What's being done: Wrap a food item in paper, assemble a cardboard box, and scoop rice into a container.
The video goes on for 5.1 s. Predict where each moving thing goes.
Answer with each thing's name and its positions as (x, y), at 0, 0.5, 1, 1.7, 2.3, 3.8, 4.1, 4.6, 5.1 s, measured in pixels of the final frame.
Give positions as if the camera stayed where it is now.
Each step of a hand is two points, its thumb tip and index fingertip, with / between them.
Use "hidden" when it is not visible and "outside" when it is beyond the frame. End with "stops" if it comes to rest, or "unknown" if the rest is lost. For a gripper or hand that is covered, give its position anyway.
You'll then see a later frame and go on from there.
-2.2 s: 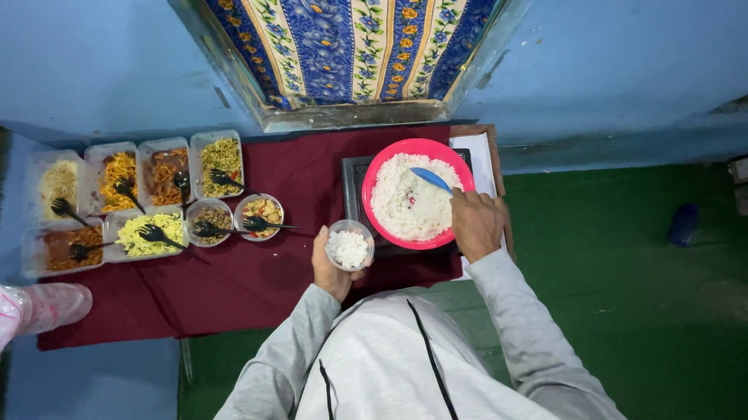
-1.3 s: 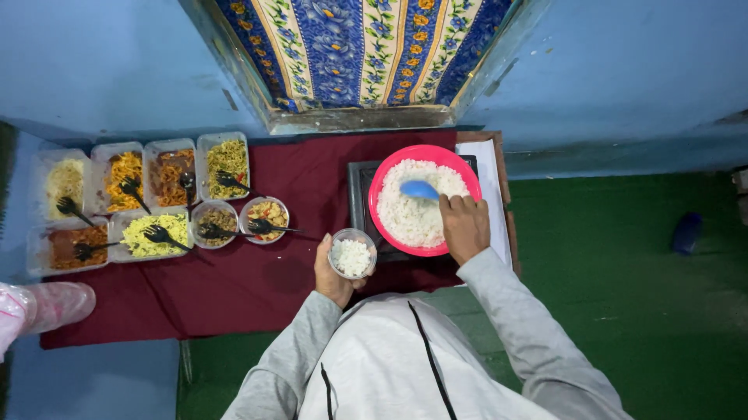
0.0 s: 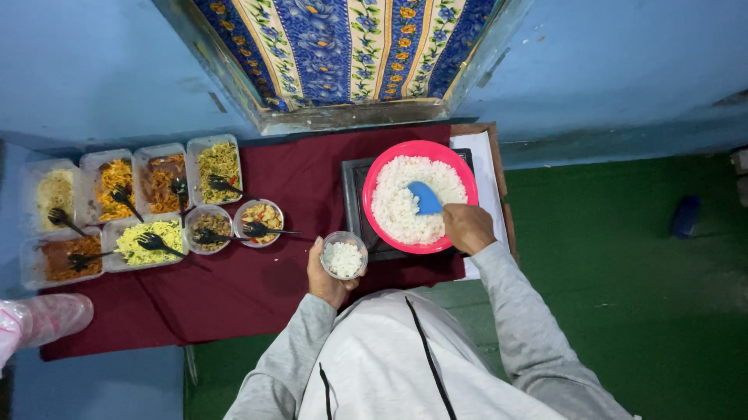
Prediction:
small clear plastic cup: (344, 257) (345, 257) (351, 246) (377, 231) (368, 235) (357, 246) (351, 253) (344, 262) (344, 268)
blue plastic rice paddle: (429, 202) (424, 204) (436, 204) (412, 225) (383, 236) (391, 234) (441, 192) (430, 190) (440, 177)
left hand: (320, 236)/(355, 242) (322, 236)/(356, 243) (328, 224)/(361, 234) (357, 208)/(383, 215) (346, 213)/(375, 220) (332, 224)/(368, 230) (326, 231)/(361, 238) (318, 242)/(353, 249) (319, 247)/(352, 255)
right hand: (445, 213)/(444, 219) (439, 214)/(436, 216) (456, 219)/(452, 226) (430, 248)/(428, 233) (413, 260)/(407, 246) (418, 257)/(413, 243) (459, 215)/(460, 205) (446, 213)/(448, 204) (457, 201)/(457, 189)

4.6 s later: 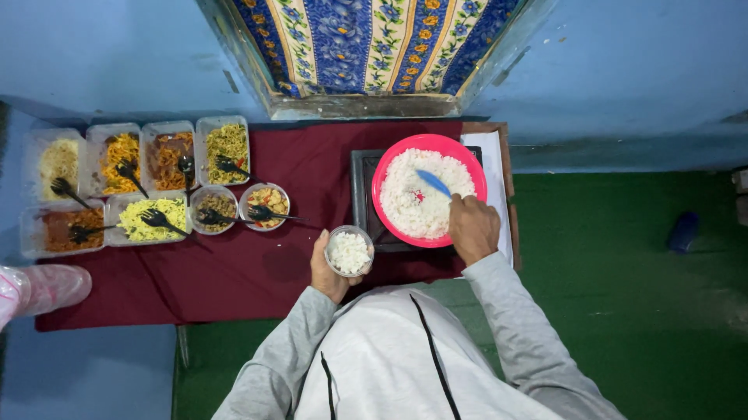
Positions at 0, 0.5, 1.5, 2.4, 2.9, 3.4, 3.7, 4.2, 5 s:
small clear plastic cup: (349, 251) (349, 256) (346, 260) (347, 264) (345, 266) (340, 268) (341, 268) (341, 266) (372, 230)
blue plastic rice paddle: (438, 186) (450, 172) (439, 185) (441, 184) (436, 194) (435, 194) (435, 192) (435, 196) (456, 199)
left hand: (325, 229)/(359, 238) (325, 234)/(358, 244) (324, 239)/(355, 249) (324, 241)/(354, 251) (321, 244)/(352, 252) (319, 247)/(349, 255) (319, 247)/(351, 255) (318, 244)/(350, 253) (350, 205)/(380, 218)
right hand: (453, 209)/(455, 200) (464, 197)/(465, 186) (455, 210)/(457, 205) (462, 207)/(457, 194) (452, 222)/(453, 220) (451, 212)/(453, 217) (453, 208)/(454, 217) (452, 208)/(450, 211) (477, 220)/(471, 222)

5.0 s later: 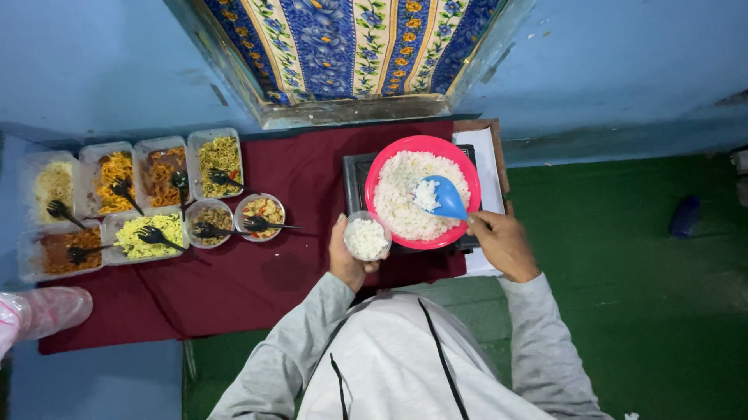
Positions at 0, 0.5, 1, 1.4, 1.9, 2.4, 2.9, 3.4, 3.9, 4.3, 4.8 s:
small clear plastic cup: (367, 237) (377, 233) (365, 241) (362, 242) (359, 245) (353, 261) (347, 257) (348, 259) (356, 255) (357, 253) (352, 262)
blue plastic rice paddle: (449, 202) (405, 234) (392, 234) (382, 247) (397, 226) (433, 189) (419, 203) (423, 199) (430, 206) (376, 252) (371, 258)
left hand: (343, 214)/(374, 225) (353, 206)/(386, 218) (342, 217)/(374, 227) (335, 219)/(369, 228) (331, 223)/(369, 230) (328, 240)/(363, 248) (322, 236)/(357, 243) (322, 237)/(356, 246) (333, 233)/(365, 243) (331, 232)/(365, 238) (324, 238)/(357, 245)
right hand: (472, 222)/(466, 223) (423, 258)/(419, 243) (419, 258)/(414, 246) (411, 268)/(404, 258) (427, 252)/(421, 241) (450, 204)/(450, 199) (439, 217)/(438, 210) (442, 215)/(438, 211) (452, 227)/(449, 223) (403, 272)/(399, 260) (398, 276)/(393, 267)

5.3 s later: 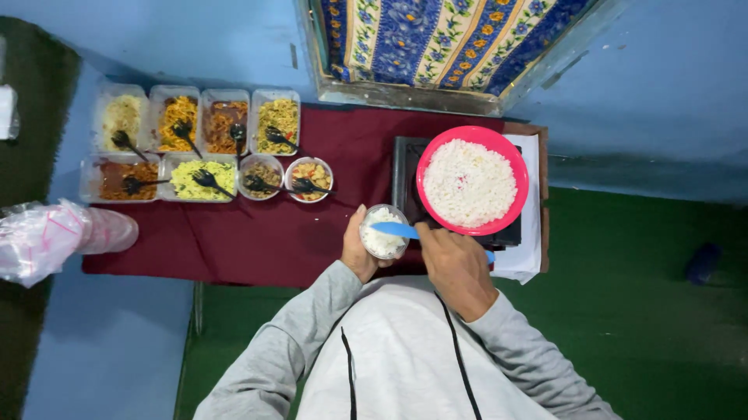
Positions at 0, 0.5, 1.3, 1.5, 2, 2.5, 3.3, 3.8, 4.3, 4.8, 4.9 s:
small clear plastic cup: (385, 232) (355, 236) (321, 249) (316, 235) (318, 230) (304, 235) (303, 243) (312, 251) (309, 257) (314, 238) (322, 235)
blue plastic rice paddle: (404, 231) (373, 233) (324, 253) (312, 254) (321, 240) (298, 240) (315, 235) (345, 226) (326, 226) (313, 245) (307, 250)
left hand: (365, 206)/(394, 220) (336, 204)/(366, 224) (303, 216)/(330, 239) (296, 207)/(325, 224) (296, 205)/(324, 218) (285, 208)/(313, 228) (276, 212)/(311, 233) (304, 225)/(317, 227) (292, 228)/(306, 232) (298, 208)/(318, 220) (304, 206)/(324, 221)
right hand: (422, 243)/(418, 226) (390, 247)/(387, 229) (339, 269)/(336, 248) (328, 264)/(323, 249) (340, 254)/(331, 237) (317, 247)/(308, 232) (332, 248)/(324, 234) (339, 245)/(350, 260) (332, 242)/(328, 233) (335, 262)/(317, 235) (330, 266)/(315, 239)

